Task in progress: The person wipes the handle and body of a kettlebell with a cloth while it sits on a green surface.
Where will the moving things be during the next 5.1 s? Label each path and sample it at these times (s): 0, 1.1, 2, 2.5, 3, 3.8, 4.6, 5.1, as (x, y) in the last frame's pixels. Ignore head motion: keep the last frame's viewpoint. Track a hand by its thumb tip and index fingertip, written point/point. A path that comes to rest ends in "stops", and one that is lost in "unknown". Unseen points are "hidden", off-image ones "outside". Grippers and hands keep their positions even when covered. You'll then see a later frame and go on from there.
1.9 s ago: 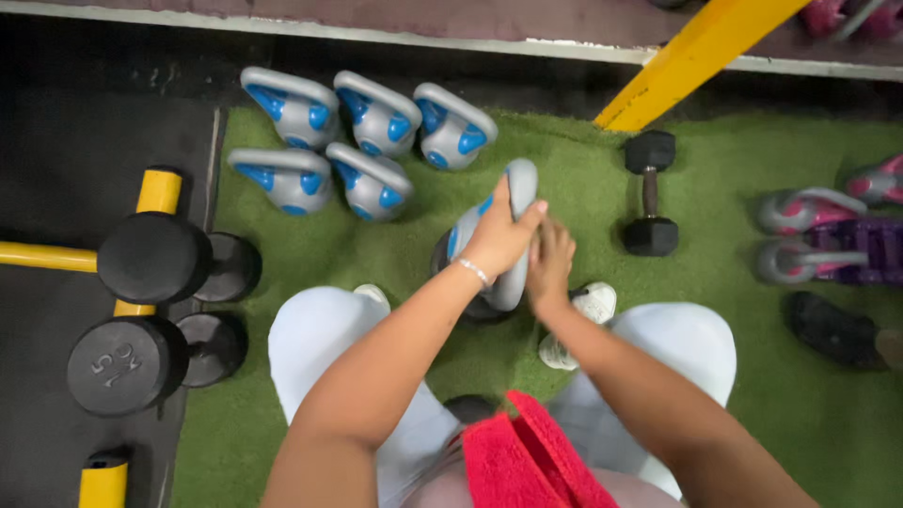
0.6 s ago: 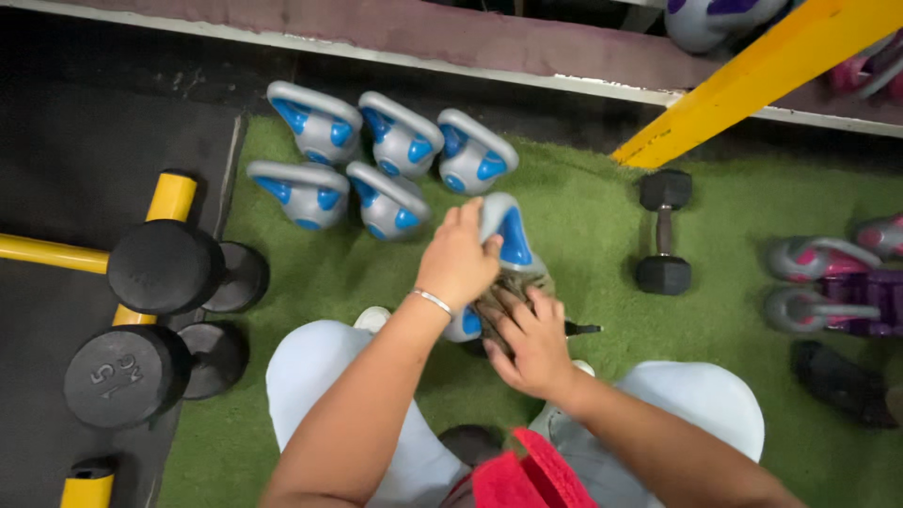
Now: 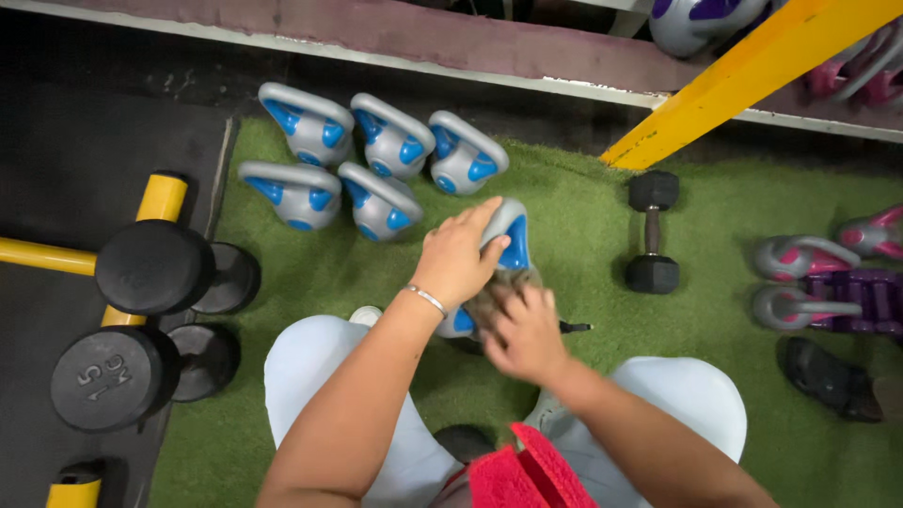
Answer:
large grey and blue kettlebell: (497, 268) (492, 296) (465, 278) (477, 275) (509, 273) (515, 275) (511, 276) (515, 287)
olive green cloth: (497, 296) (539, 240) (493, 264) (511, 287) (491, 317) (511, 335) (539, 331) (566, 239)
left hand: (504, 242)/(497, 200) (510, 250)/(505, 207) (464, 221)/(458, 186) (477, 218)/(465, 185) (504, 227)/(487, 190) (517, 232)/(498, 199) (532, 228)/(533, 212) (570, 268)/(532, 225)
right hand: (481, 334)/(487, 313) (519, 253)/(521, 245) (496, 286)/(491, 266) (491, 338)/(505, 275) (481, 354)/(480, 303) (495, 343)/(498, 311) (529, 336)/(541, 297) (555, 243)/(582, 206)

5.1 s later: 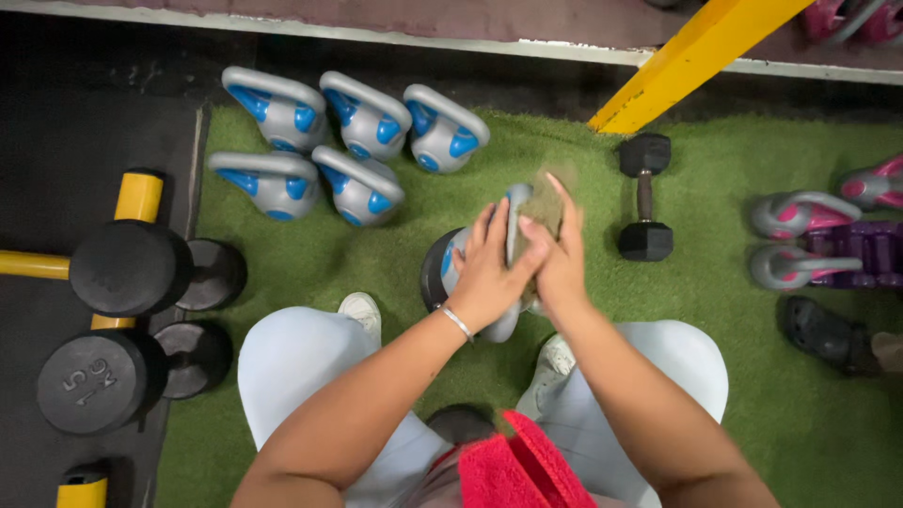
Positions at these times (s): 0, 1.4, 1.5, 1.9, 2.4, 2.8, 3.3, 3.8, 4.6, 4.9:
large grey and blue kettlebell: (490, 265) (486, 271) (488, 269) (488, 267) (481, 264) (491, 264) (495, 262) (517, 275) (454, 275) (445, 256)
olive green cloth: (542, 212) (524, 223) (536, 198) (539, 201) (507, 286) (546, 210) (546, 248) (578, 269) (524, 267) (481, 278)
left hand: (544, 242)/(506, 198) (532, 316)/(507, 263) (531, 312)/(509, 265) (532, 316)/(510, 260) (499, 367)/(515, 279) (513, 364)/(520, 332) (547, 257)/(531, 249) (591, 285)/(559, 264) (414, 224)/(396, 243) (418, 212)/(397, 215)
right hand: (529, 216)/(557, 175) (522, 249)/(507, 210) (552, 203)/(532, 179) (545, 193)/(536, 190) (499, 340)/(487, 294) (543, 227)/(543, 197) (535, 214)/(530, 226) (571, 246)/(552, 257) (503, 239)/(522, 232) (446, 331)/(436, 285)

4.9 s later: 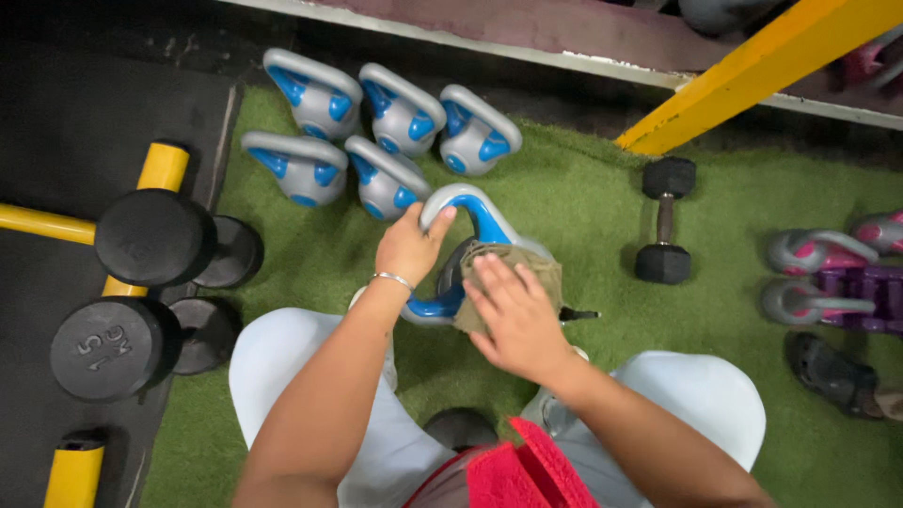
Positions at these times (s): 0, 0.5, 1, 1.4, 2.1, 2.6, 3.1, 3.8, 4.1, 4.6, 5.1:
large grey and blue kettlebell: (473, 257) (493, 270) (492, 272) (504, 271) (491, 261) (489, 255) (486, 261) (496, 244) (492, 265) (510, 272) (511, 297)
olive green cloth: (511, 282) (559, 276) (535, 260) (567, 274) (549, 265) (532, 268) (530, 261) (511, 281) (540, 258) (566, 275) (537, 209)
left hand: (453, 210)/(428, 211) (464, 205)/(434, 209) (486, 197)/(454, 196) (487, 200)/(451, 199) (487, 189)/(457, 187) (486, 190)/(455, 189) (483, 189)/(452, 187) (488, 187)/(459, 192) (486, 187)/(459, 193) (501, 224)/(470, 198) (508, 246)/(501, 227)
right hand: (469, 331)/(465, 285) (539, 235)/(542, 252) (529, 278)/(524, 252) (552, 231)/(549, 243) (540, 268)/(540, 246) (514, 305)/(515, 260) (518, 293)/(519, 252) (475, 330)/(475, 293) (531, 264)/(531, 236) (556, 231)/(557, 246) (530, 220)/(521, 203)

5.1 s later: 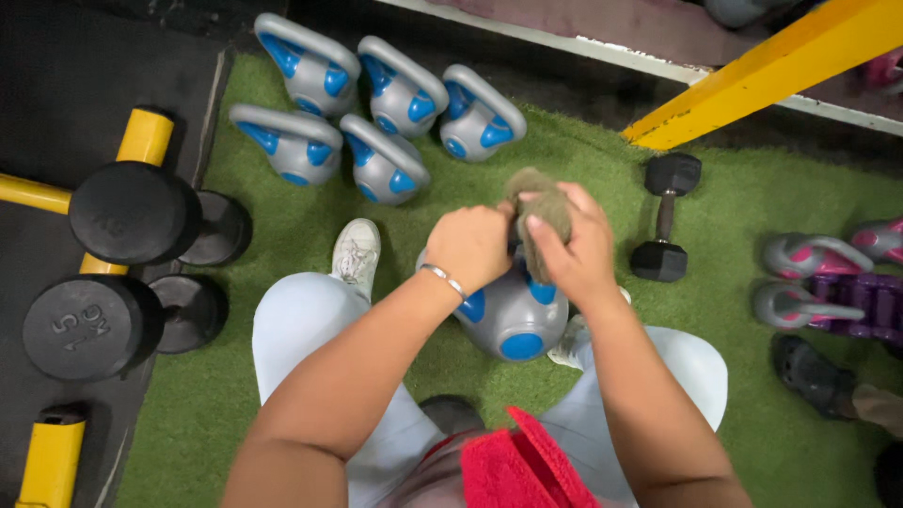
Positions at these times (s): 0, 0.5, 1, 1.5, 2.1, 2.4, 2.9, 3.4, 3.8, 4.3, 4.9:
large grey and blue kettlebell: (508, 299) (500, 290) (501, 293) (526, 267) (501, 254) (499, 256) (512, 261) (506, 264) (510, 270) (505, 264) (488, 258)
olive green cloth: (540, 212) (560, 276) (560, 314) (572, 296) (545, 259) (544, 247) (574, 278) (564, 289) (561, 303) (571, 284) (507, 278)
left hand: (508, 246)/(501, 225) (489, 236)/(481, 211) (493, 244)/(480, 227) (520, 255)/(515, 225) (506, 205)/(504, 218) (500, 199)/(500, 212) (483, 209)/(474, 219) (490, 220)/(443, 172) (505, 238)/(510, 177) (503, 240)/(474, 157) (495, 218)/(475, 160)
right hand: (532, 222)/(524, 203) (545, 238)/(572, 263) (562, 278)/(546, 282) (592, 266)/(572, 263) (531, 291)/(538, 234) (516, 272)/(553, 221) (571, 247)/(565, 262) (572, 249)/(543, 246) (569, 265)/(552, 267) (575, 251)/(565, 251) (498, 313)/(504, 275)

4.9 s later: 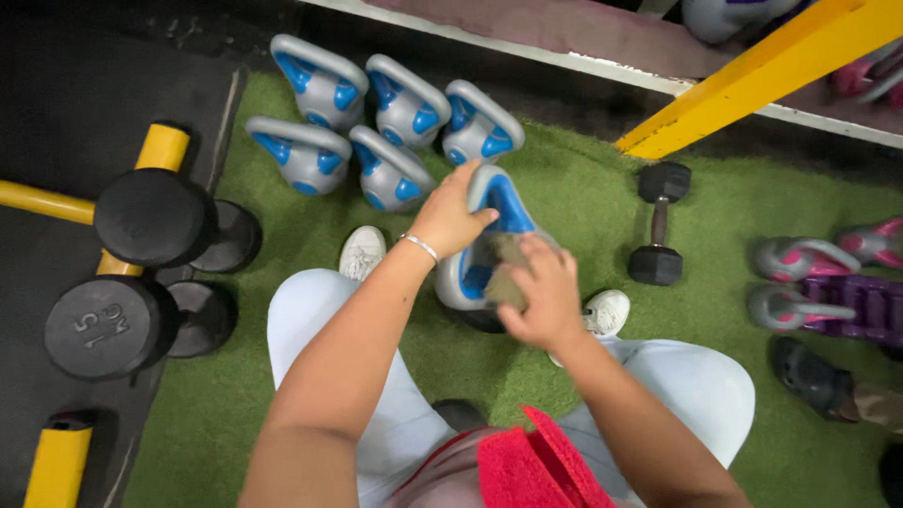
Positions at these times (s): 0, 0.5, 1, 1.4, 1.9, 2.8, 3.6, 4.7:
large grey and blue kettlebell: (490, 251) (490, 259) (489, 263) (490, 265) (497, 275) (509, 287) (514, 301) (515, 322)
olive green cloth: (508, 271) (538, 259) (531, 237) (528, 259) (530, 226) (543, 210) (554, 250) (544, 241)
left hand: (497, 213)/(476, 161) (497, 207)/(487, 166) (509, 203)/(498, 167) (504, 197)/(487, 190) (508, 199)/(503, 201) (507, 205)/(503, 202) (531, 266)/(509, 251) (536, 310)/(530, 296)
right hand: (500, 305)/(505, 269) (524, 273)/(531, 243) (523, 267)/(530, 237) (525, 288)/(524, 261) (527, 252)/(529, 227) (549, 195)/(548, 183) (556, 208)/(560, 225) (539, 257)/(542, 240)

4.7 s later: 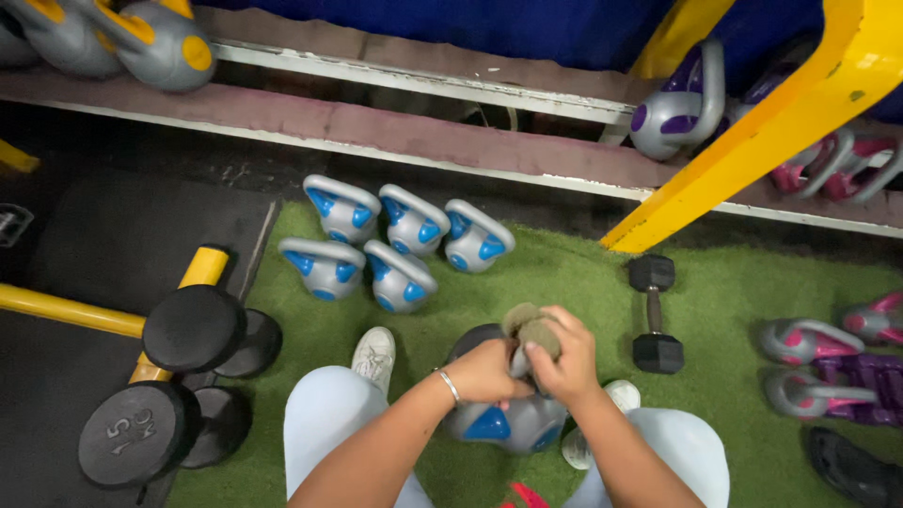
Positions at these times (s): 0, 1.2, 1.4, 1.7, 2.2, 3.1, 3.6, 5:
large grey and blue kettlebell: (511, 406) (504, 396) (505, 396) (502, 404) (501, 392) (491, 362) (493, 362) (494, 352)
olive green cloth: (532, 330) (548, 340) (549, 349) (527, 328) (558, 374) (552, 346) (551, 358) (555, 346)
left hand: (528, 393)/(523, 382) (511, 373)/(508, 357) (509, 373)/(506, 357) (515, 382)/(513, 363) (505, 365)/(499, 355) (489, 322)/(466, 300) (469, 298)/(447, 308) (474, 282)/(454, 293)
right hand: (528, 345)/(531, 329) (545, 306)/(536, 311) (547, 311)/(538, 328) (522, 326)/(523, 318) (543, 332)/(535, 346) (527, 332)/(550, 336) (538, 329)/(544, 336) (531, 324)/(549, 332)

